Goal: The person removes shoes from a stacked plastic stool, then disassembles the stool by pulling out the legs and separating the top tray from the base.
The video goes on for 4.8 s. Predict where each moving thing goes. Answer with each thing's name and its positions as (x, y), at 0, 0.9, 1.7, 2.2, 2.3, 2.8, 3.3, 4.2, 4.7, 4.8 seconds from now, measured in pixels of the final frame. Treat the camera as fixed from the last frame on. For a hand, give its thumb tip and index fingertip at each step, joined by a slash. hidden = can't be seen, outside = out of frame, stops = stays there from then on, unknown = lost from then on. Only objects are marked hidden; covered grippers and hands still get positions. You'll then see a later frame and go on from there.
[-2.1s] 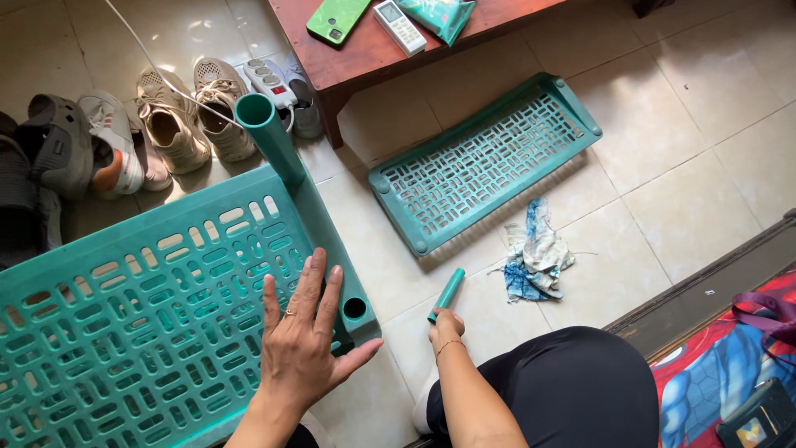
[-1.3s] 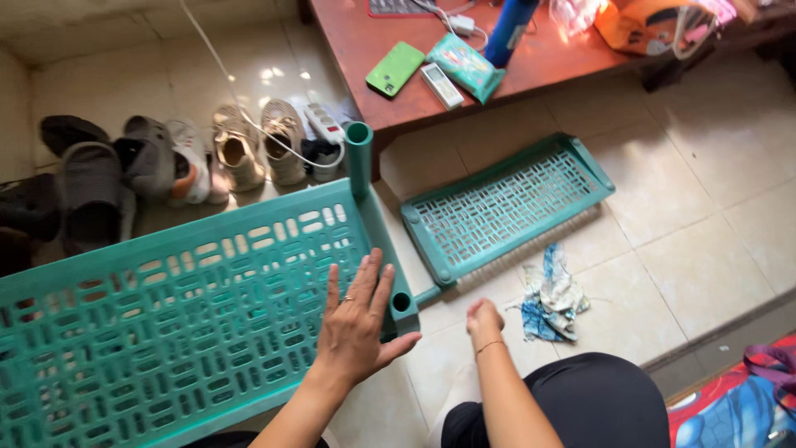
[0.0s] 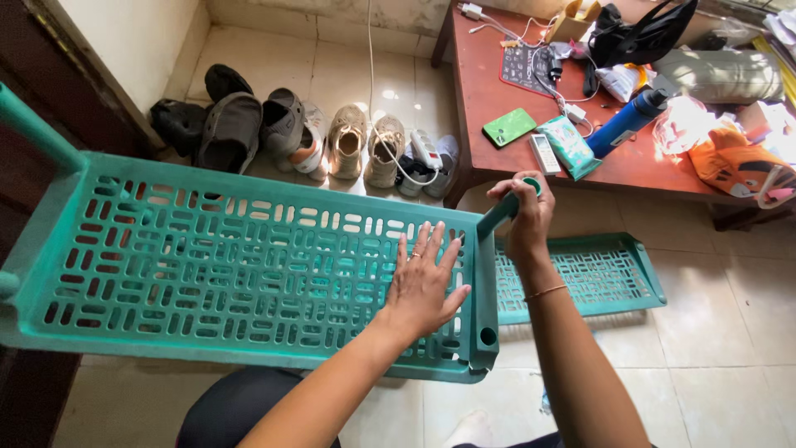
teal plastic tube leg: (505, 209) (504, 202) (498, 206) (496, 201) (496, 202) (494, 216) stops
left hand: (465, 292)/(454, 241) (494, 263)/(458, 201) (485, 269)/(455, 209) (489, 265)/(459, 207) (489, 266)/(459, 207) (482, 276)/(456, 214) (485, 278)/(456, 220) (485, 277)/(459, 219) (482, 279)/(458, 217) (479, 281)/(457, 217)
right hand: (514, 179)/(511, 181) (493, 180)/(506, 188) (491, 167)/(500, 183) (510, 207)/(508, 202) (512, 207)/(500, 198) (488, 187)/(491, 199) (500, 227)/(497, 222) (488, 218)/(497, 219) (491, 201)/(504, 197) (490, 191)/(501, 195)

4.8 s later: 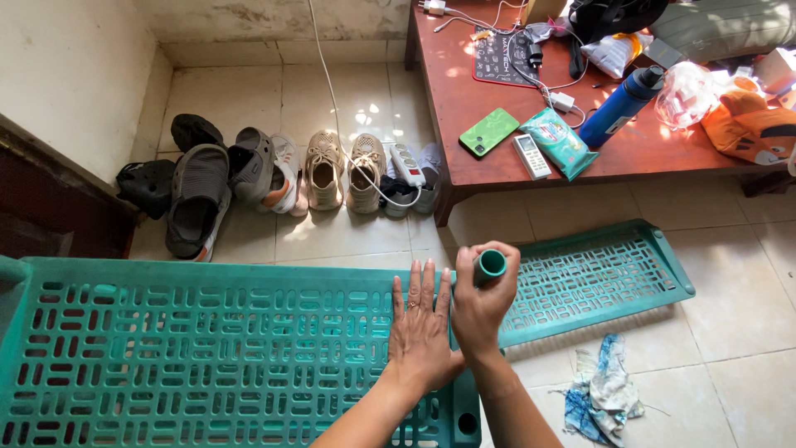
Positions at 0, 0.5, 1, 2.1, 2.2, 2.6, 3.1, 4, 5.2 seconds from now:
teal plastic tube leg: (478, 271) (480, 268) (479, 267) (480, 259) (482, 262) (483, 256) (482, 258) (520, 252) (484, 385)
left hand: (475, 343)/(440, 269) (483, 334)/(442, 267) (476, 337)/(441, 264) (474, 333)/(440, 262) (469, 333)/(441, 260) (480, 329)/(440, 259) (480, 330)/(440, 262) (478, 332)/(441, 264) (473, 323)/(442, 261)
right hand: (467, 249)/(481, 250) (465, 278)/(482, 269) (466, 255)/(473, 252) (467, 252)/(478, 245) (465, 249)/(473, 248) (456, 253)/(469, 255) (460, 261)/(466, 249) (516, 224)/(523, 249) (495, 369)/(490, 365)

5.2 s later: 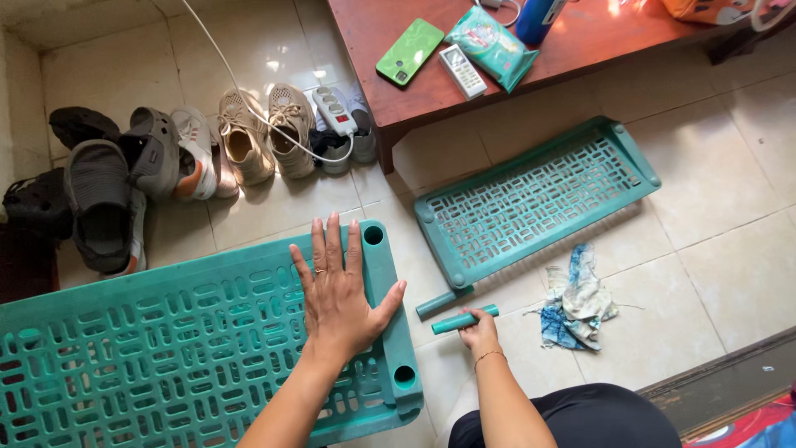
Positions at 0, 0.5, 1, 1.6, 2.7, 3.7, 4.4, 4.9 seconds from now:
teal stacked plastic tray rack: hidden hidden hidden hidden (139, 398) (166, 340) outside (135, 386)
right hand: (472, 303)/(466, 299) (460, 302)/(464, 306) (455, 303)/(461, 310) (481, 280)/(476, 283) (414, 288)/(399, 263) (359, 187)/(364, 150) outside outside

